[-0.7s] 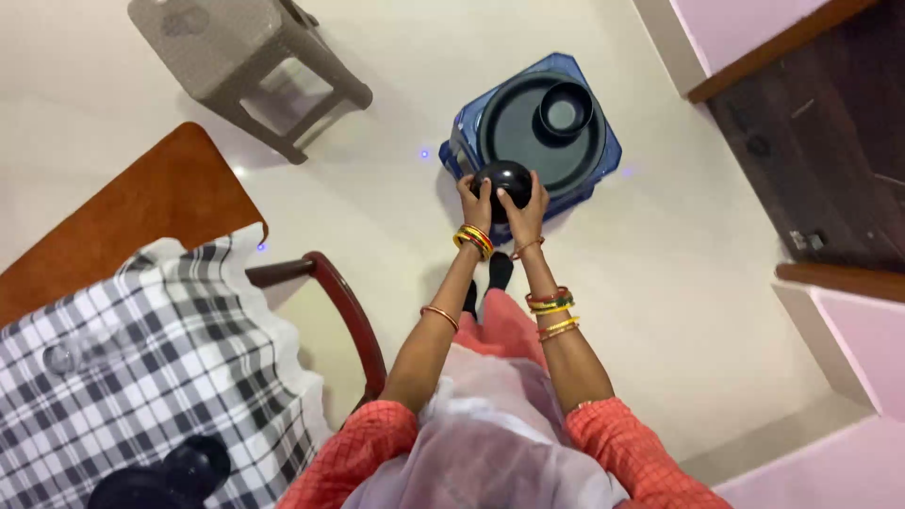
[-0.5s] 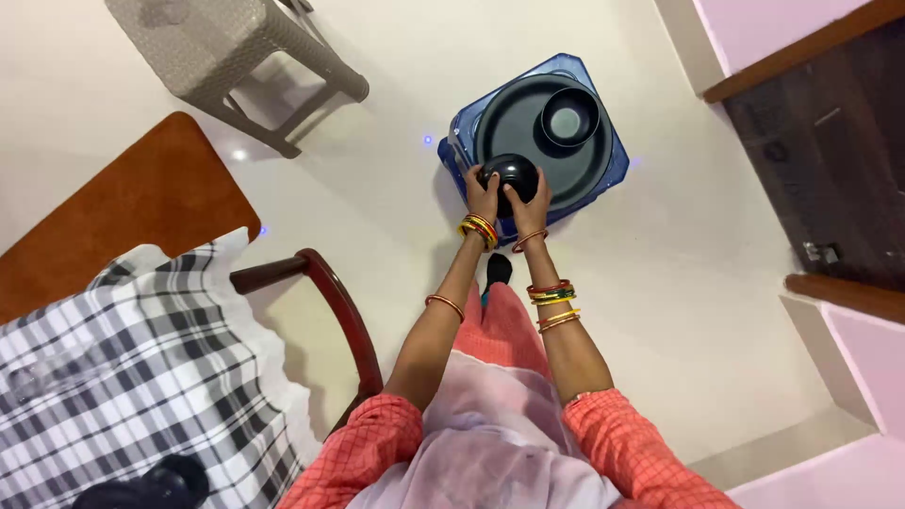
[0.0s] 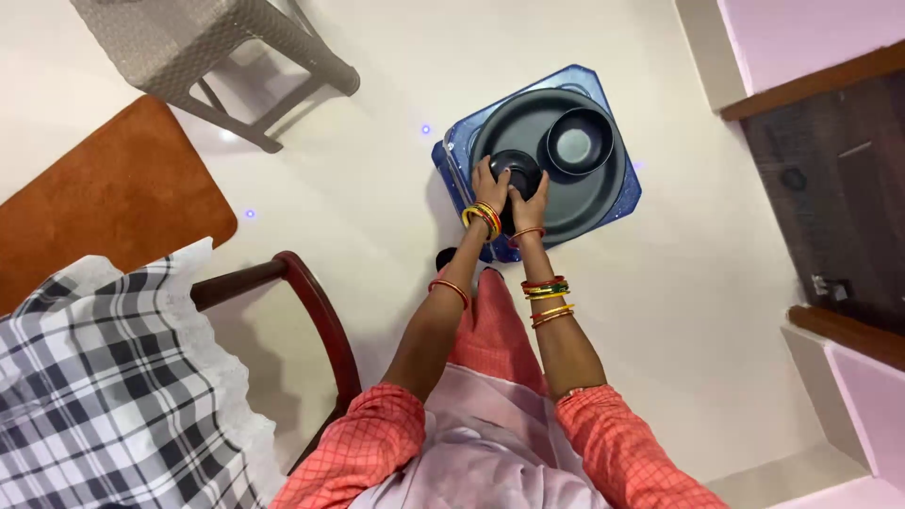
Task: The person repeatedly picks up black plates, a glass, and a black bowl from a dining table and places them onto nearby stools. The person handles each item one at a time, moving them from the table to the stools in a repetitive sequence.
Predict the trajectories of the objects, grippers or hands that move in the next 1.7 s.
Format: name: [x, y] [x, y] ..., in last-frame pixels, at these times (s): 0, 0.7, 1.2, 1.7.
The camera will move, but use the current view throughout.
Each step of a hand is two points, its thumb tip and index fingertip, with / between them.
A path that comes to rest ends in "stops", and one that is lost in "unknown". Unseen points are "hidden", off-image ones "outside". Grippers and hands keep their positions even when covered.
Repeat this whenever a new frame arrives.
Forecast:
left hand: [509, 166]/[487, 149] [490, 167]/[455, 145] [346, 154]/[300, 140] [114, 156]/[53, 152]
right hand: [511, 186]/[545, 168] [493, 178]/[533, 155] [354, 160]/[372, 106] [103, 149]/[54, 80]

